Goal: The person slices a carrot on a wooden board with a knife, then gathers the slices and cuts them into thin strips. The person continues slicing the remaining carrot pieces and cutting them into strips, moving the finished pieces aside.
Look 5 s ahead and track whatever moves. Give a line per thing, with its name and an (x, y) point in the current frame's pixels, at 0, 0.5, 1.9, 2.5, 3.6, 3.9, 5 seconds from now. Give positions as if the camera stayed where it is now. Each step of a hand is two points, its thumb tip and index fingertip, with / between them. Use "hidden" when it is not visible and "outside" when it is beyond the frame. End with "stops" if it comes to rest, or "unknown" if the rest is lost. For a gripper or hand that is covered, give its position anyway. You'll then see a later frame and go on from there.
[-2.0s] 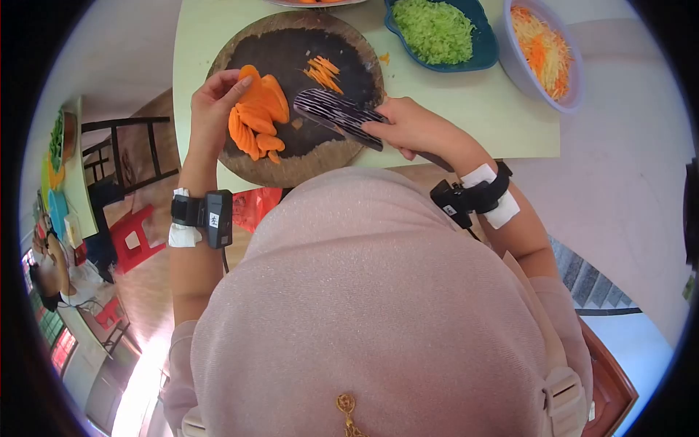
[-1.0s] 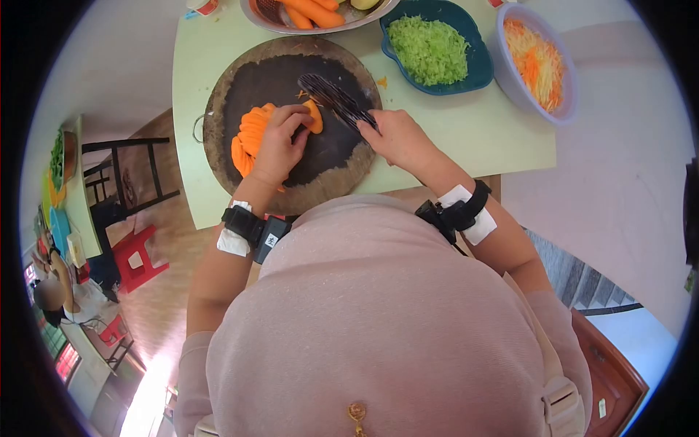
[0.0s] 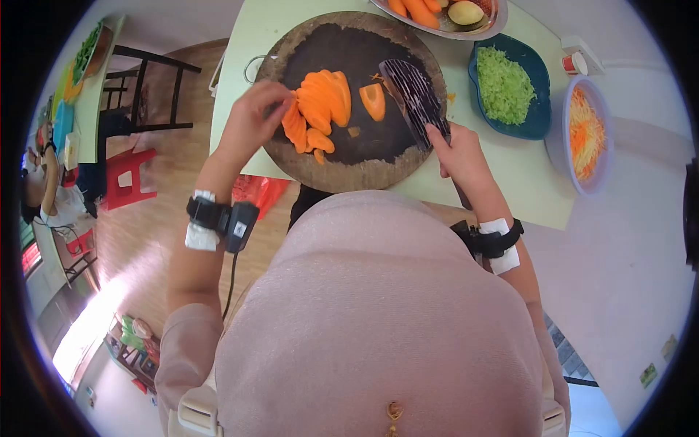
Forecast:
cleaver with dark striped blade: (419, 107) (420, 107) (419, 105) (419, 105) (415, 107) (407, 106) (404, 115)
carrot slice: (372, 102) (372, 102) (372, 102) (372, 102) (385, 109) stops
carrot slice: (293, 118) (305, 133) (378, 94) (379, 98) stops
left hand: (284, 105)/(288, 94) (312, 147)/(319, 138) (370, 89)/(374, 83) (367, 104)/(381, 92) (374, 112)/(373, 100) (375, 111)/(373, 98) (369, 111)/(377, 98)
right hand: (429, 128)/(434, 144) (428, 128)/(433, 143) (427, 131)/(433, 142) (426, 131)/(434, 142) (425, 133)/(435, 144) (420, 135)/(429, 145) (419, 146)/(428, 147)

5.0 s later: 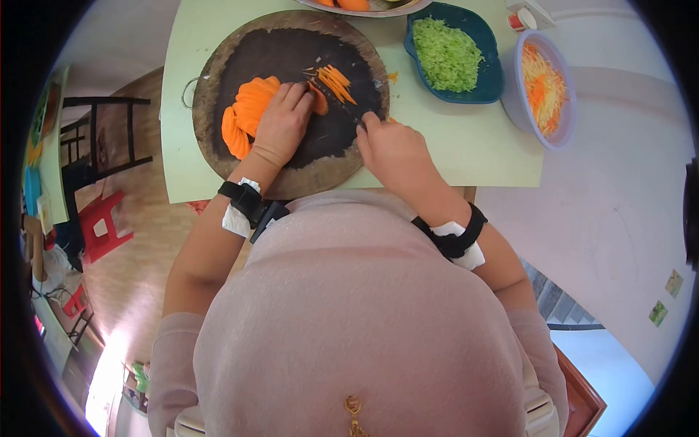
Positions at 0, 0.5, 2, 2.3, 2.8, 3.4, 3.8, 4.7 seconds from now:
cleaver with dark striped blade: (341, 107) (339, 110) (323, 96) (340, 111) (331, 99) (332, 105) (343, 108) (341, 98)
right hand: (362, 135)/(372, 134) (371, 150)/(373, 144) (355, 136)/(356, 130) (367, 150)/(374, 145) (356, 133)/(360, 127) (363, 143)/(363, 137) (363, 137)/(371, 135) (360, 128)/(370, 132)

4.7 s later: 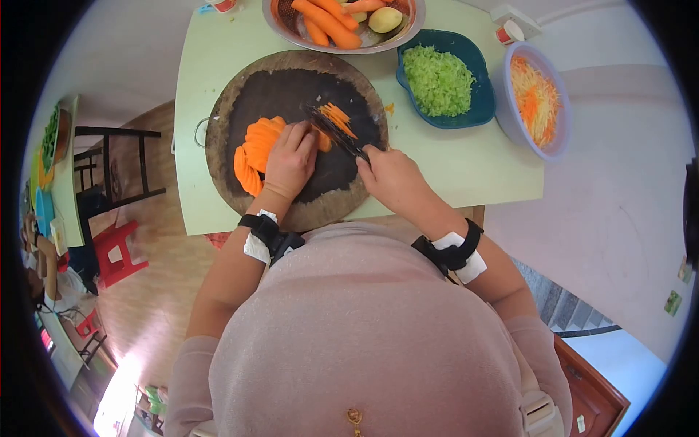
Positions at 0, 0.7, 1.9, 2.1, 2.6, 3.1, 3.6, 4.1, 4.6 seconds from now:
cleaver with dark striped blade: (341, 135) (330, 130) (334, 120) (332, 133) (321, 126) (332, 134) (330, 119) (330, 135) (336, 123)
right hand: (360, 162)/(371, 165) (345, 151)/(354, 154) (347, 144)/(354, 149) (348, 156)/(359, 157) (339, 147)/(351, 152) (348, 158)/(359, 159) (343, 142)/(352, 149) (348, 159)/(360, 166) (347, 146)/(355, 156)

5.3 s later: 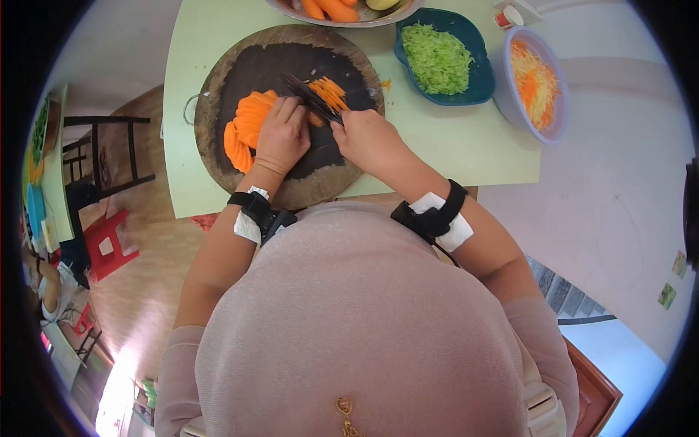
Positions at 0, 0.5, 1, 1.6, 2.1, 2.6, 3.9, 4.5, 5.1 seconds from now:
cleaver with dark striped blade: (317, 103) (330, 111) (313, 103) (337, 101) (335, 96) (339, 93) (336, 101) (340, 109) (340, 123)
right hand: (336, 126)/(346, 134) (347, 136)/(359, 146) (332, 129)/(346, 135) (348, 122)/(358, 135) (347, 121)/(356, 129) (355, 117)/(366, 123) (357, 130)/(369, 133) (359, 138)/(370, 142) (372, 163)/(373, 157)

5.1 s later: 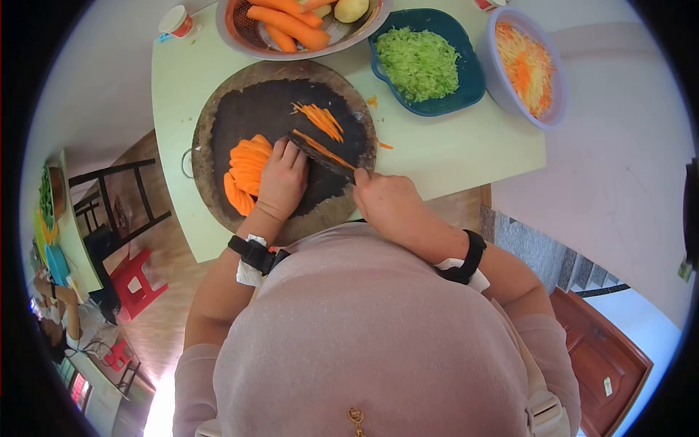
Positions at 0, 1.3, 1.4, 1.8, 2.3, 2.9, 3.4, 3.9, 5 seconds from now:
cleaver with dark striped blade: (329, 160) (324, 157) (316, 148) (323, 159) (311, 152) (323, 157) (304, 142) (315, 146) (317, 151)
right hand: (367, 194)/(367, 188) (346, 182)/(357, 182) (337, 171)/(348, 170) (344, 181)/(356, 183) (342, 180)/(345, 175) (344, 179)/(357, 182) (329, 166)/(336, 165) (337, 174)/(351, 178) (336, 176)/(350, 177)

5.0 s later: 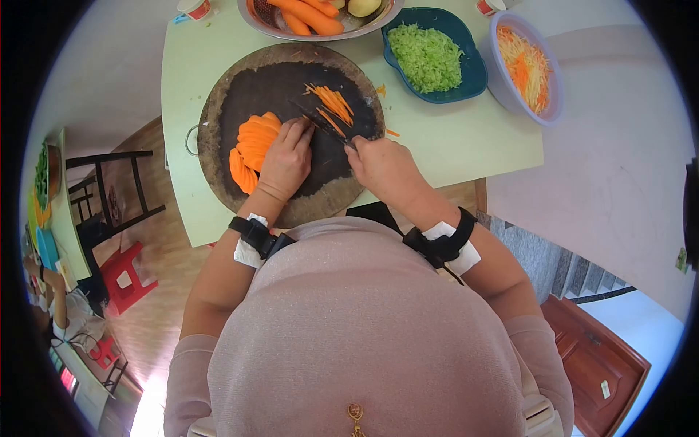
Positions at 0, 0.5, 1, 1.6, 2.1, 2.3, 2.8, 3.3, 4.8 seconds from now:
cleaver with dark striped blade: (330, 127) (330, 110) (332, 129) (337, 122) (338, 120) (337, 120) (337, 115) (344, 116) (336, 136)
carrot slice: hidden hidden hidden (234, 163) (231, 160) (226, 162) (245, 145) (312, 122) (319, 128)
left hand: (304, 147)/(312, 125) (304, 146)/(312, 127) (258, 124)/(266, 113) (228, 167)/(220, 152) (233, 169)/(229, 155) (227, 170)/(223, 158) (246, 152)/(243, 142) (307, 129)/(299, 117) (313, 138)/(316, 123)
right hand: (348, 151)/(360, 155) (342, 134)/(353, 145) (346, 150)/(360, 163) (348, 140)/(360, 152) (349, 139)/(360, 150) (349, 139)/(360, 149) (352, 138)/(362, 143) (357, 136)/(368, 144) (355, 191)/(368, 169)

